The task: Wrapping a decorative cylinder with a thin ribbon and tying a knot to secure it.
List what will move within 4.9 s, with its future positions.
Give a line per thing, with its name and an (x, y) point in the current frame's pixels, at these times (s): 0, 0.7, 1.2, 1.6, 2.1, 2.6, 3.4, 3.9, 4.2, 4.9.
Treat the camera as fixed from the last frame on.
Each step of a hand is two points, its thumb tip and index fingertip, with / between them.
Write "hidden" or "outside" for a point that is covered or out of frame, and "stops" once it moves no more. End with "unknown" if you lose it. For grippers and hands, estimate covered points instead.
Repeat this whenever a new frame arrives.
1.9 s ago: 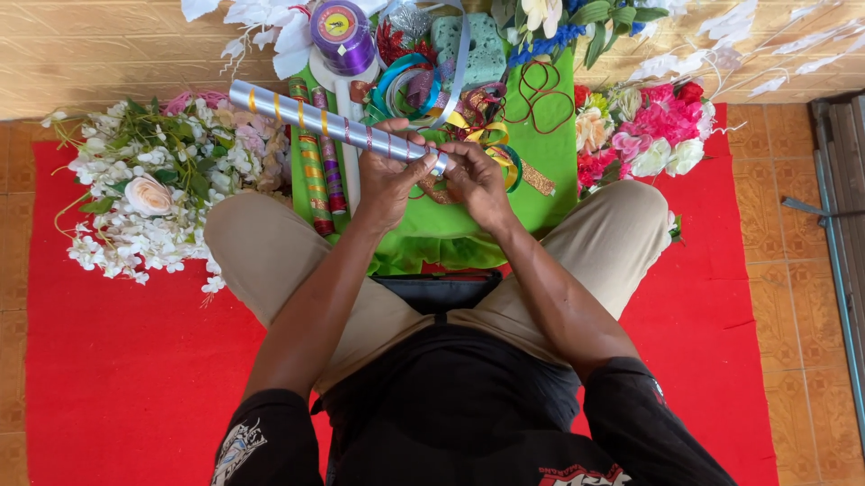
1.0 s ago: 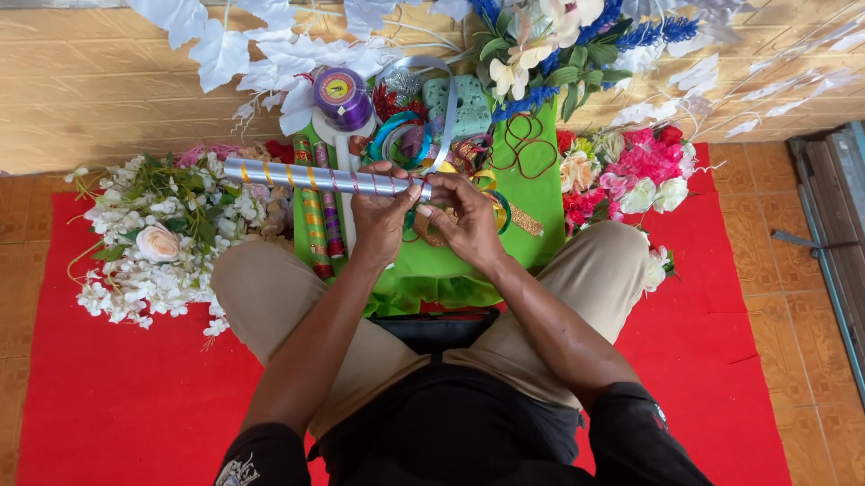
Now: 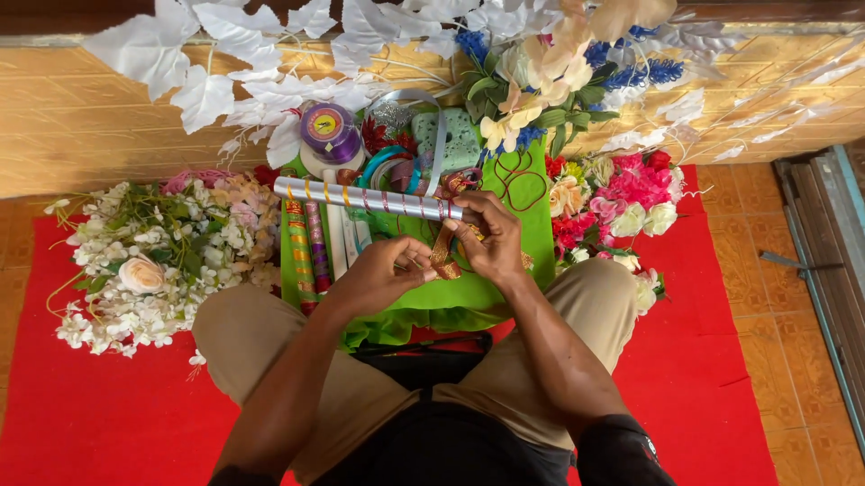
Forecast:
silver decorative cylinder: (369, 200) (372, 240) (367, 244) (369, 249) (363, 251) (364, 260) (375, 257) (376, 259) (377, 259) (384, 260)
thin red ribbon: (443, 209) (442, 231) (429, 235) (433, 241) (431, 237) (425, 232) (429, 216) stops
left hand: (428, 278)/(431, 255) (435, 244)/(444, 214) (424, 245)/(431, 220) (426, 251)/(436, 227) (424, 252)/(429, 230) (423, 247)/(428, 220) (423, 231)/(421, 205) stops
right hand: (452, 221)/(456, 203) (451, 239)/(449, 220) (436, 243)/(432, 223) (447, 224)/(428, 208) (442, 220)/(434, 224) (436, 224)/(435, 227) (443, 222)/(443, 219) (448, 215)/(443, 221) (444, 217)/(441, 223) (436, 221)/(441, 229)

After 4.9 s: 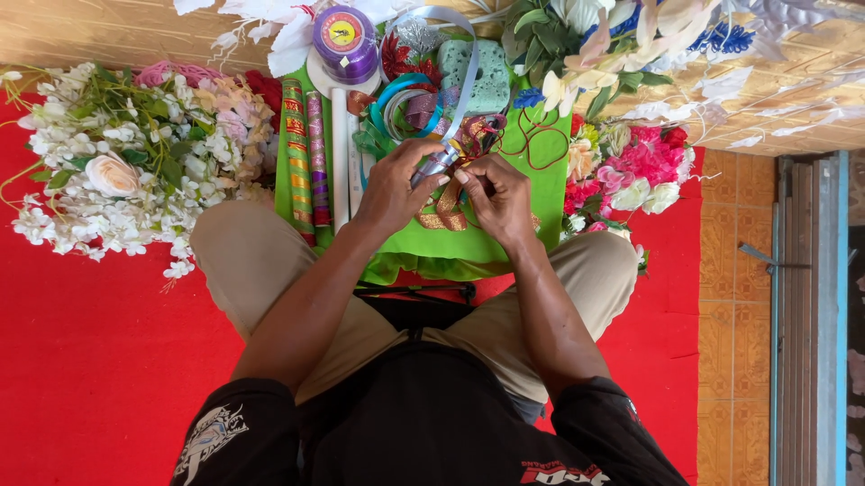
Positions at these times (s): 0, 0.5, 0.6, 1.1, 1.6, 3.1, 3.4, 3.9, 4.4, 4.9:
silver decorative cylinder: (393, 203) (397, 207) (397, 207) (408, 205) (399, 205) (392, 209) (396, 218) (393, 227) (392, 227) (399, 223)
thin red ribbon: (447, 161) (447, 167) (447, 167) (450, 157) (454, 163) (450, 176) (459, 187) (465, 199) (465, 199) (463, 190)
left hand: (441, 174)/(442, 147) (448, 180)/(449, 152) (448, 181)/(450, 154) (446, 180)/(446, 150) (446, 180)/(454, 159) (443, 188)/(449, 178) (447, 204)/(455, 194) (454, 215)/(460, 198) (457, 222)/(465, 190) (453, 207)/(466, 177)
right hand: (458, 169)/(461, 179) (454, 163)/(454, 162) (455, 164)/(455, 163) (469, 161)/(466, 169) (471, 156)/(471, 164) (457, 176)/(452, 174) (458, 173)/(461, 171) (460, 177)/(462, 178) stops

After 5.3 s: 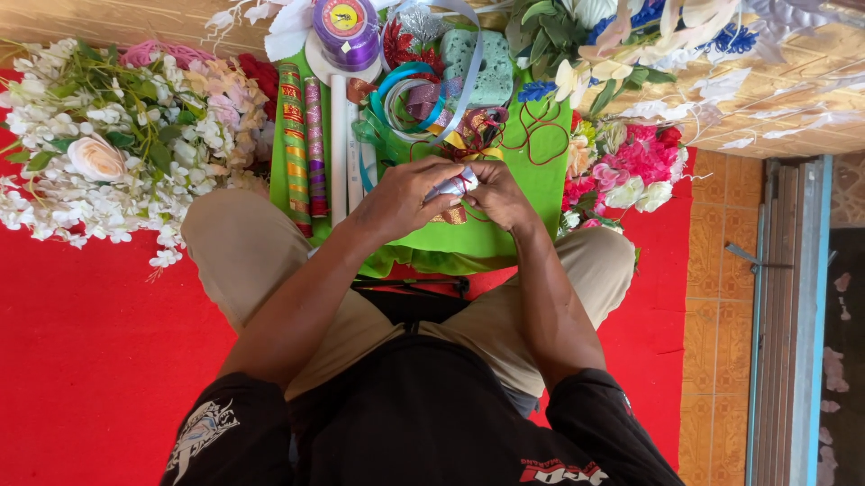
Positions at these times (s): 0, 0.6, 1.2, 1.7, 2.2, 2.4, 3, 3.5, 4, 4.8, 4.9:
silver decorative cylinder: (401, 213) (395, 205) (397, 203) (398, 202) (403, 202) (407, 201) (391, 197) (388, 206) (377, 170) (373, 182) (372, 182)
thin red ribbon: (462, 180) (454, 164) (454, 162) (456, 162) (455, 158) (452, 156) (444, 154) (455, 172) (463, 184) (453, 192) (454, 192)
left hand: (454, 196)/(466, 167) (446, 182)/(456, 153) (445, 183)/(455, 154) (444, 180)/(454, 152) (442, 176)/(448, 148) (440, 176)/(446, 146) (433, 164)/(439, 136) (444, 182)/(455, 162) (449, 194)/(457, 185) (440, 200)/(448, 189) (440, 200)/(447, 187)
right hand: (457, 190)/(452, 189) (459, 169)/(459, 162) (466, 165)/(464, 171) (475, 161)/(471, 171) (480, 156)/(474, 149) (468, 162)/(454, 149) (456, 171)/(454, 175) (460, 176)/(460, 176) (466, 166)/(472, 167) (453, 170)/(459, 174) (452, 170)/(459, 172)

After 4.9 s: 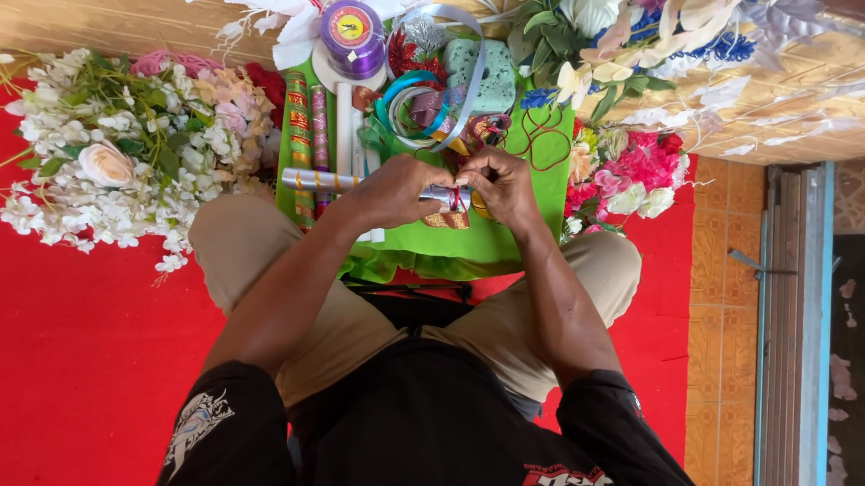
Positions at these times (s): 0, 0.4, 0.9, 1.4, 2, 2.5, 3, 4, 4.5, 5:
silver decorative cylinder: (376, 188) (372, 183) (373, 177) (355, 170) (363, 179) (372, 183) (372, 181) (375, 180) (385, 182) (400, 162)
thin red ribbon: (457, 197) (453, 192) (455, 178) (438, 153) (446, 189) (454, 196) (453, 188) (449, 155) (449, 150) (417, 102)
left hand: (443, 205)/(450, 193) (442, 207)/(453, 179) (442, 189)/(458, 173) (427, 165)/(439, 145) (431, 196)/(437, 190) (440, 203)/(442, 195) (442, 201)/(448, 187) (441, 169)/(451, 141) (441, 166)/(445, 142) (422, 119)/(410, 98)
right hand: (455, 175)/(462, 177) (453, 173)/(459, 178) (460, 161)/(454, 171) (445, 181)/(439, 179) (456, 184)/(454, 185) (461, 176)/(461, 182) (457, 171)/(455, 180) (457, 176)/(452, 179) (464, 174)/(459, 171) (442, 186)/(439, 177)

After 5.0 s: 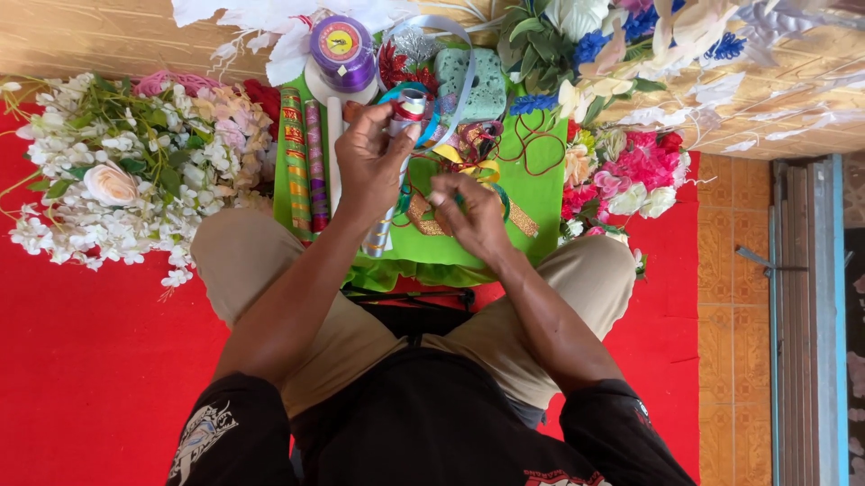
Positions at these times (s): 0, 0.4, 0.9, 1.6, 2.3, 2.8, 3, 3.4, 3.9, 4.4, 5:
silver decorative cylinder: (393, 173) (403, 173) (407, 170) (424, 213) (413, 213) (389, 201) (388, 197) (387, 200) (378, 202) (401, 112) (393, 112)
thin red ribbon: (408, 113) (401, 113) (397, 113) (462, 167) (465, 192) (443, 160) (439, 154) (446, 172) (457, 185) (479, 164) (455, 183)
left hand: (413, 130)/(402, 109) (408, 127)/(395, 110) (409, 125)/(395, 114) (466, 191)/(456, 165) (459, 210)/(463, 179) (435, 176)/(431, 150) (434, 170)/(430, 146) (438, 186)/(439, 166) (449, 199)/(456, 183) (468, 210)/(469, 203) (447, 179)/(440, 145)
right hand: (436, 195)/(433, 186) (400, 229)/(391, 199) (411, 224)/(405, 201) (496, 149)/(479, 128) (473, 170)/(469, 186) (464, 164)/(461, 175) (467, 172)/(463, 178) (457, 185)/(455, 184) (463, 176)/(460, 178) (495, 154)/(489, 158) (469, 173)/(461, 170)

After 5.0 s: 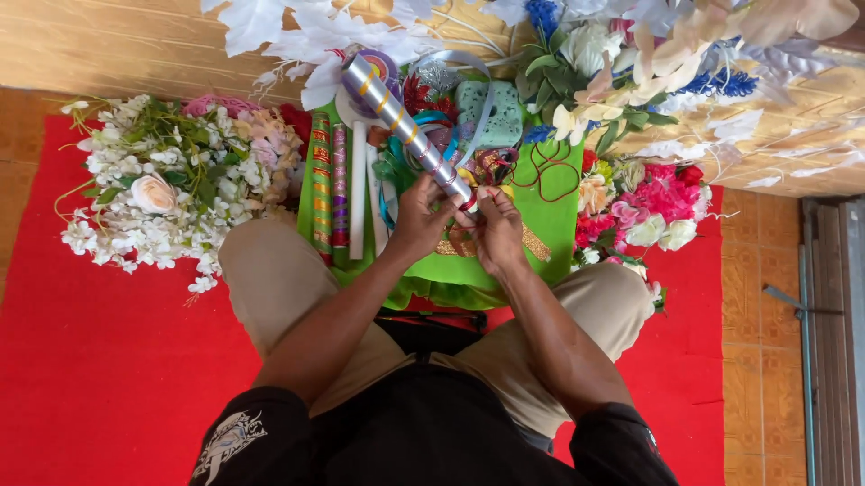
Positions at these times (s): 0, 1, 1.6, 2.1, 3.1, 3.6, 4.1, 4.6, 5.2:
silver decorative cylinder: (411, 135) (426, 118) (439, 123) (434, 121) (432, 116) (433, 115) (424, 114) (389, 120) (384, 113)
thin red ribbon: (468, 204) (459, 203) (458, 201) (458, 199) (451, 200) (448, 200) (444, 201) (452, 192) (448, 187)
left hand: (460, 199)/(454, 167) (453, 190)/(453, 171) (454, 189)/(449, 164) (450, 184)/(440, 158) (438, 183)/(450, 164) (434, 182)/(454, 158) (427, 183)/(449, 156) (438, 181)/(432, 158) (435, 178)/(424, 153)
right hand: (482, 194)/(475, 191) (479, 191)/(471, 195) (506, 185)/(499, 190) (502, 192)/(496, 197) (488, 194)/(485, 198) (482, 200)/(480, 206) (463, 209)/(459, 218) (450, 210)/(444, 218) (450, 214)/(443, 214)

